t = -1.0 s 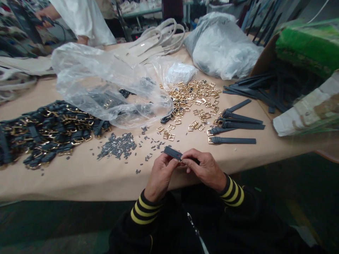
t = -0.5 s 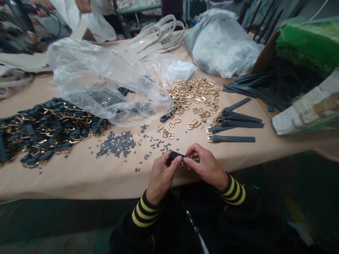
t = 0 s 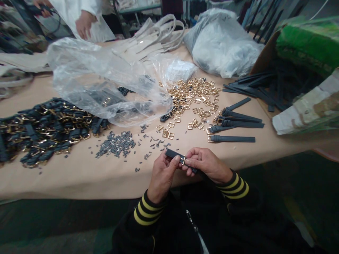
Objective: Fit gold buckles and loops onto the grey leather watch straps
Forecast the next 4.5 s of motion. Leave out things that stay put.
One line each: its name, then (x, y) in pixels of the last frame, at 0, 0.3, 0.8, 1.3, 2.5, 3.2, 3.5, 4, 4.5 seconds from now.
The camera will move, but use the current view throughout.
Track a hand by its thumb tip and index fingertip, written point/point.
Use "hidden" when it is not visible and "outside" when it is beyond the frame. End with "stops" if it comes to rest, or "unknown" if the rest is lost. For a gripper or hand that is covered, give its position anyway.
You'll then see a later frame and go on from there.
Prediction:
grey leather watch strap: (180, 158) (179, 157) (182, 160) (183, 166) (180, 145) (174, 143) (179, 143) (183, 142) (188, 142)
gold buckle: (184, 161) (182, 161) (183, 158) (176, 164) (162, 152) (162, 151) (166, 155) (171, 159) (172, 157)
small grey leather loop: hidden hidden hidden hidden (160, 118) (175, 136) (181, 145) (180, 153) (181, 152)
left hand: (180, 157)/(178, 158) (180, 157)/(178, 160) (176, 160)/(181, 156) (182, 170)/(179, 170) (170, 150)/(169, 156) (167, 149)/(169, 152) (172, 153)/(173, 155) (177, 159)/(177, 162) (178, 157)/(180, 160)
right hand: (184, 161)/(187, 161) (182, 161)/(187, 164) (183, 161)/(188, 163) (184, 166)/(187, 170) (164, 122)/(166, 126) (175, 138)/(178, 139) (180, 149)/(183, 151) (182, 154)/(185, 155) (183, 155)/(183, 155)

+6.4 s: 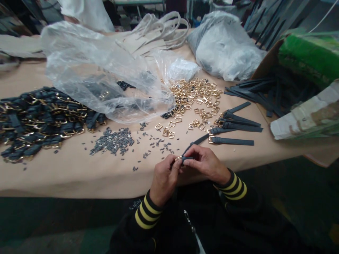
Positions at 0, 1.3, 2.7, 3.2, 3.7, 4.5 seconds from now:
grey leather watch strap: (192, 145) (190, 165) (193, 165) (229, 128) (235, 128) (235, 128)
gold buckle: (178, 159) (173, 165) (182, 163) (209, 132) stops
small grey leather loop: (183, 159) (187, 165) (191, 165) (217, 129) stops
grey leather watch strap: hidden hidden hidden hidden (244, 91) (177, 166)
left hand: (181, 161)/(182, 167) (184, 165)/(182, 168) (191, 161)/(189, 175) (184, 150)/(185, 147) unknown
right hand: (184, 163)/(185, 160) (194, 168)/(198, 175) (192, 167)/(202, 175) (232, 113)/(234, 117) (246, 90)/(245, 89) (180, 169)/(179, 171)

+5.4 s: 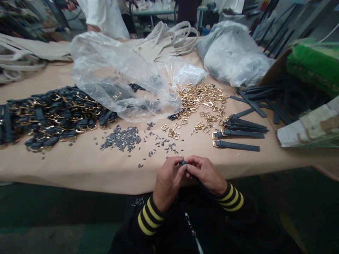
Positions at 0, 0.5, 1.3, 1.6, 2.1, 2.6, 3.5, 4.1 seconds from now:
grey leather watch strap: (184, 164) (183, 162) (189, 169) (180, 162) (183, 159) (182, 158) (200, 156) (200, 155)
left hand: (183, 166)/(184, 163) (180, 164)/(181, 166) (169, 153)/(170, 151) (181, 155)/(179, 161) (175, 157)/(174, 153) (174, 157)/(170, 150) (166, 148)/(171, 147) (175, 119)/(174, 122)
right hand: (184, 167)/(182, 167) (184, 165)/(181, 164) (184, 163)/(181, 162) (182, 163)/(179, 164) (191, 161)/(181, 156) (187, 161)/(181, 159) (193, 147)/(191, 148) (193, 143)/(192, 150)

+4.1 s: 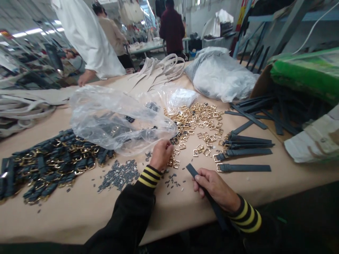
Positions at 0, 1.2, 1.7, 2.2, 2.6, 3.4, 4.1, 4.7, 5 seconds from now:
grey leather watch strap: (204, 190) (191, 192) (187, 192) (187, 195) (187, 189) (199, 171) (192, 175) (194, 199) (189, 193)
small grey leather loop: (173, 141) (187, 189) (185, 191) (187, 195) hidden hidden hidden hidden hidden
gold buckle: hidden hidden hidden (170, 164) (170, 164) (171, 160) (183, 178) (183, 193) (193, 199)
left hand: (173, 147)/(173, 150) (184, 195)/(186, 187) (181, 190)/(183, 192) (186, 195)/(186, 203) (176, 183)/(178, 191) (177, 170)/(180, 168) (182, 183)/(184, 179) (182, 189)/(180, 189) (192, 194)/(187, 191)
right hand: (194, 175)/(195, 183) (192, 193)/(193, 202) (190, 194)/(194, 206) (187, 199)/(185, 191) (191, 191)/(190, 196) (197, 175)/(198, 177) (193, 177)/(190, 177) (198, 199)/(193, 199) (196, 197)/(193, 190)

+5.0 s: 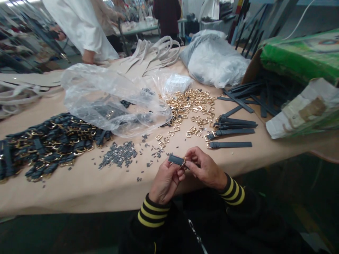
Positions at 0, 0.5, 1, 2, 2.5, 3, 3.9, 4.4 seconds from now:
grey leather watch strap: (180, 162) (178, 162) (178, 161) (178, 166) (180, 165) (184, 175) (179, 166) (179, 149)
gold buckle: (183, 164) (180, 166) (179, 166) (182, 168) (180, 164) (178, 172) (167, 165) (157, 159)
left hand: (182, 161)/(179, 161) (181, 163)/(178, 163) (177, 162)/(178, 163) (181, 166)/(179, 167) (180, 168)/(182, 163) (183, 176)/(182, 170) (174, 165)/(171, 168) (166, 156)/(168, 161)
right hand: (186, 164)/(184, 159) (184, 169)/(180, 168) (183, 166)/(184, 167) (184, 170)/(186, 166) (185, 166)/(188, 163) (183, 175)/(184, 173) (180, 167)/(182, 167) (167, 126)/(170, 126)

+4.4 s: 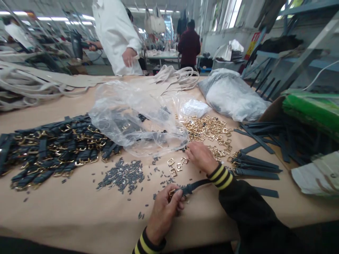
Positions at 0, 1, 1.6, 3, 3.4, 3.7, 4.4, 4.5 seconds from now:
grey leather watch strap: (198, 184) (196, 187) (191, 187) (208, 194) (214, 205) (212, 222) (210, 226) (212, 227)
small grey leather loop: (189, 188) (189, 189) (188, 189) hidden (206, 208) (210, 221) (208, 225) (210, 226)
gold buckle: (173, 193) (173, 194) (171, 195) (190, 209) (186, 212) (189, 219) (191, 226) (194, 223)
small grey leather loop: hidden (184, 162) (194, 182) (199, 206) (203, 209) (205, 220) (206, 224) (207, 225)
left hand: (183, 190)/(182, 197) (184, 192)/(182, 195) (182, 192)/(181, 195) (199, 211)/(199, 211) (198, 212)/(195, 217) (203, 220)/(198, 222) (205, 228)/(203, 232) (205, 227)/(204, 229)
right hand: (185, 152)/(186, 152) (187, 161)/(187, 162) (195, 182)/(191, 183) (199, 213)/(195, 206) (213, 211)/(208, 199) (215, 229)/(218, 239) (210, 228)/(215, 240) (211, 229)/(216, 242)

